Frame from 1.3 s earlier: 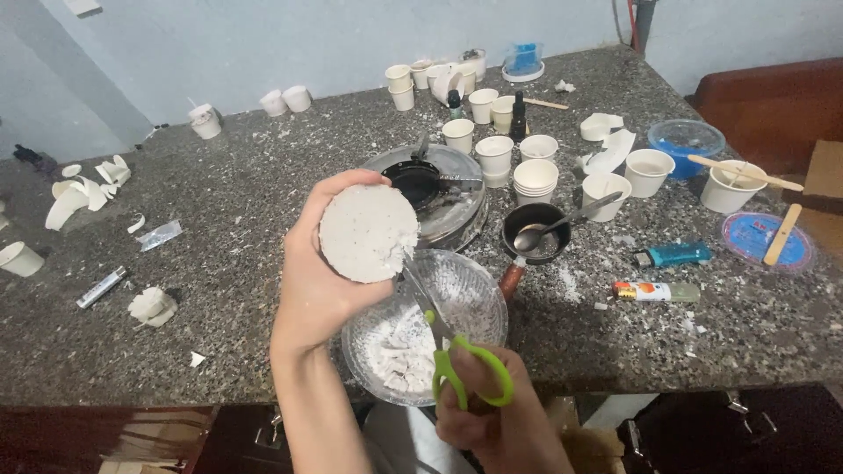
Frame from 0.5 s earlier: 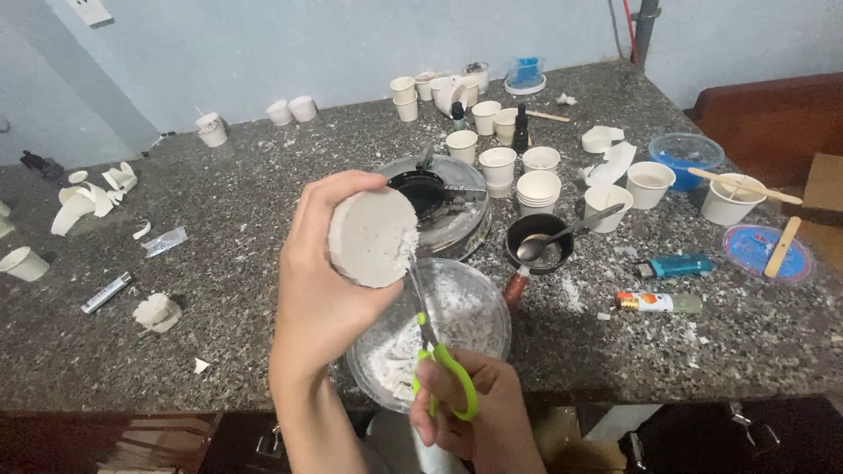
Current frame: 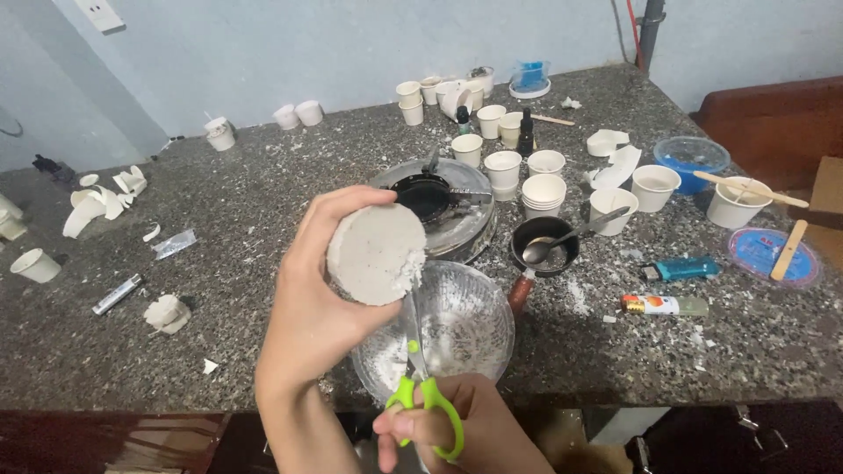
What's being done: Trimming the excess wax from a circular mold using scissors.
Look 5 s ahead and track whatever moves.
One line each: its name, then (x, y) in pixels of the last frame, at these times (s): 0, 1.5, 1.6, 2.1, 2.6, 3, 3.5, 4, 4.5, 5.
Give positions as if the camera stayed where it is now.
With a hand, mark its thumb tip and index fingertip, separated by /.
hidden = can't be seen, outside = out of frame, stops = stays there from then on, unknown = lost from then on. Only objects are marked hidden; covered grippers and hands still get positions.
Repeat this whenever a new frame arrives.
round white wax block: (377, 254) (358, 259) (354, 260) (364, 284) (361, 278) (358, 282) (372, 284) (372, 280) (359, 280) (367, 271)
green-handled scissors: (416, 355) (447, 359) (448, 358) (427, 377) (431, 368) (424, 374) (435, 385) (431, 379) (430, 378) (443, 375)
left hand: (394, 295)/(388, 205) (397, 300)/(370, 206) (399, 299)/(368, 209) (379, 332)/(387, 238) (392, 320)/(387, 229) (381, 328)/(377, 229) (385, 331)/(396, 236) (389, 323)/(398, 235) (384, 322)/(384, 233) (393, 316)/(388, 212)
right hand: (385, 416)/(385, 453) (431, 407)/(463, 449) (423, 408)/(476, 442) (413, 437)/(471, 448) (412, 424)/(467, 459) (410, 425)/(471, 453) (431, 437)/(491, 445) (428, 432)/(498, 434) (422, 426)/(502, 431) (437, 422)/(515, 428)

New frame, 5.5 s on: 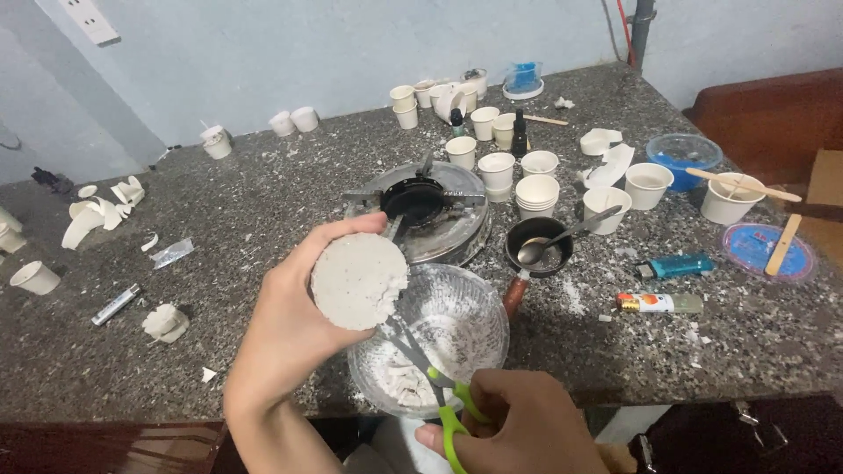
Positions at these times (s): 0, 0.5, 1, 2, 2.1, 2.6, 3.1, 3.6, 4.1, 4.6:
round white wax block: (360, 280) (375, 279) (364, 279) (363, 285) (373, 284) (373, 284) (359, 284) (359, 286) (381, 288) (362, 290)
left hand: (391, 322)/(378, 222) (402, 318)/(395, 227) (389, 316)/(384, 231) (392, 325)/(382, 234) (396, 322)/(392, 235) (398, 316)/(396, 238) (391, 322)/(378, 239) (384, 320)/(379, 239) (407, 321)/(406, 244) (392, 331)/(385, 246)
right hand: (425, 431)/(498, 429) (428, 427)/(504, 425) (436, 422)/(513, 424) (429, 431)/(503, 422) (426, 430)/(494, 426) (439, 425)/(505, 421) (474, 418)/(511, 426) (431, 437)/(503, 432) (439, 434)/(509, 429) (474, 427)/(509, 428)

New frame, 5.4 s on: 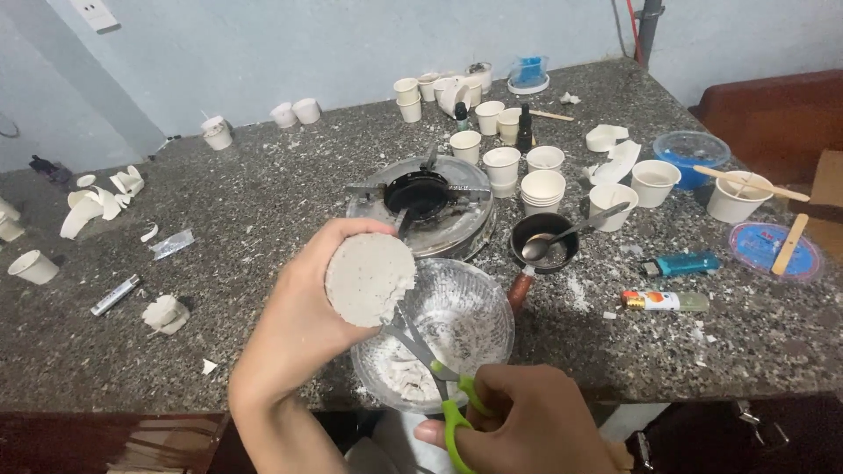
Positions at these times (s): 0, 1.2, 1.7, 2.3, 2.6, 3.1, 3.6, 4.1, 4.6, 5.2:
round white wax block: (369, 279) (372, 279) (384, 281) (396, 285) (392, 285) (373, 285) (380, 279) (378, 278) (378, 285) (371, 288)
green-handled scissors: (439, 370) (445, 374) (440, 372) (443, 376) (444, 374) (445, 369) (456, 365) (462, 371) (465, 378) (457, 360)
left hand: (396, 317)/(392, 235) (399, 316)/(394, 232) (413, 316)/(410, 234) (418, 313)/(428, 241) (415, 311)/(424, 240) (398, 323)/(396, 241) (407, 327)/(405, 229) (415, 329)/(396, 247) (407, 327)/(403, 272) (396, 319)/(405, 276)
right hand: (427, 427)/(505, 422) (438, 429)/(516, 427) (428, 424)/(496, 423) (436, 428)/(510, 427) (441, 423)/(512, 424) (465, 415)/(515, 428) (467, 407)/(491, 422) (466, 425)/(504, 443) (461, 436)/(512, 447) (476, 421)/(521, 424)

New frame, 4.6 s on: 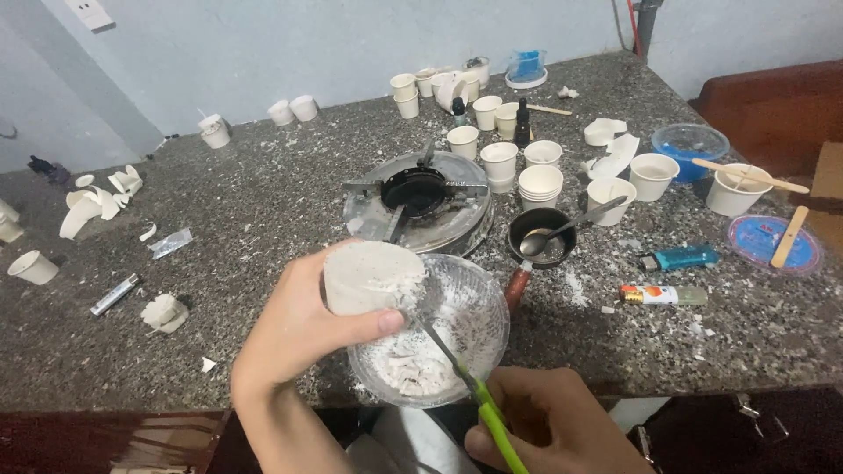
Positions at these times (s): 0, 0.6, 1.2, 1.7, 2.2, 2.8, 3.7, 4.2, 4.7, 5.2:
round white wax block: (374, 280) (367, 284) (366, 286) (352, 285) (364, 281) (378, 275) (380, 272) (367, 269) (385, 273) (393, 277)
green-handled scissors: (462, 373) (454, 355) (455, 351) (453, 350) (452, 352) (442, 359) (441, 355) (457, 356) (441, 358) (446, 358)
left hand: (402, 322)/(399, 268) (391, 314)/(401, 271) (395, 307)/(405, 277) (385, 319)/(380, 268) (399, 329)/(388, 229) (395, 316)/(401, 228) (393, 301)/(404, 235) (390, 295)/(390, 228) (398, 309)/(405, 234) (401, 303)/(419, 240)
right hand: (458, 431)/(510, 441) (474, 415)/(518, 418) (476, 404)/(523, 417) (483, 401)/(514, 416) (455, 402)/(510, 412) (448, 408)/(507, 417) (453, 402)/(517, 411) (464, 399)/(530, 415) (439, 407)/(510, 419) (450, 403)/(521, 421)

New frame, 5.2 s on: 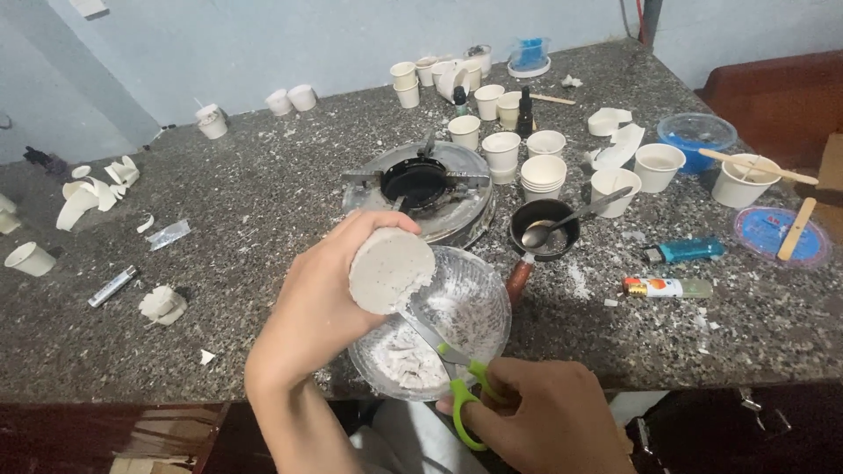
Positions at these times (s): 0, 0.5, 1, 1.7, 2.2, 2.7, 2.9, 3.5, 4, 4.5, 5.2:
round white wax block: (391, 270) (386, 271) (365, 275) (382, 272) (384, 272) (386, 275) (384, 275) (365, 274) (378, 275) (394, 272) (370, 275)
left hand: (400, 297)/(419, 232) (395, 299)/(412, 235) (391, 314)/(392, 232) (394, 306)/(407, 231) (387, 295)/(412, 234) (391, 305)/(416, 237) (392, 306)/(413, 238) (391, 317)/(389, 233) (392, 308)/(405, 232) (394, 293)/(425, 238) (393, 307)/(397, 235)
right hand: (450, 397)/(521, 415) (460, 396)/(527, 413) (460, 402)/(521, 421) (439, 414)/(503, 425) (452, 402)/(510, 418) (462, 399)/(527, 413) (464, 400)/(524, 415) (459, 403)/(522, 414) (434, 418)/(501, 420) (450, 406)/(520, 417) (477, 399)/(456, 409)

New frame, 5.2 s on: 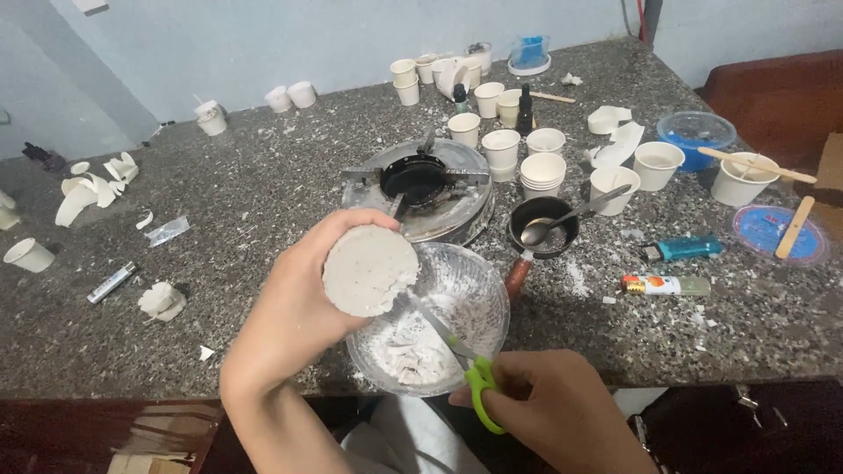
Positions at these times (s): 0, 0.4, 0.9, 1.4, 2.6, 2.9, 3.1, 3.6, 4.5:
round white wax block: (370, 270) (382, 272) (406, 269) (403, 274) (354, 244) (363, 261) (374, 266) (387, 265) (394, 264)
green-handled scissors: (456, 345) (444, 356) (451, 354) (456, 360) (443, 353) (449, 355) (444, 364) (446, 360) (456, 356)
left hand: (393, 303)/(398, 231) (398, 308)/(408, 227) (395, 292)/(438, 235) (402, 296)/(437, 239) (378, 292)/(370, 190) (400, 303)/(385, 205) (398, 302)/(398, 209) (414, 300)/(415, 213) (418, 292)/(425, 222)
right hand: (477, 395)/(456, 404) (460, 409)/(522, 413) (456, 411)/(524, 418) (486, 413)/(538, 420) (435, 408)/(497, 429) (450, 406)/(533, 407) (438, 423)/(525, 417) (450, 416)/(525, 417) (454, 410)/(536, 414)

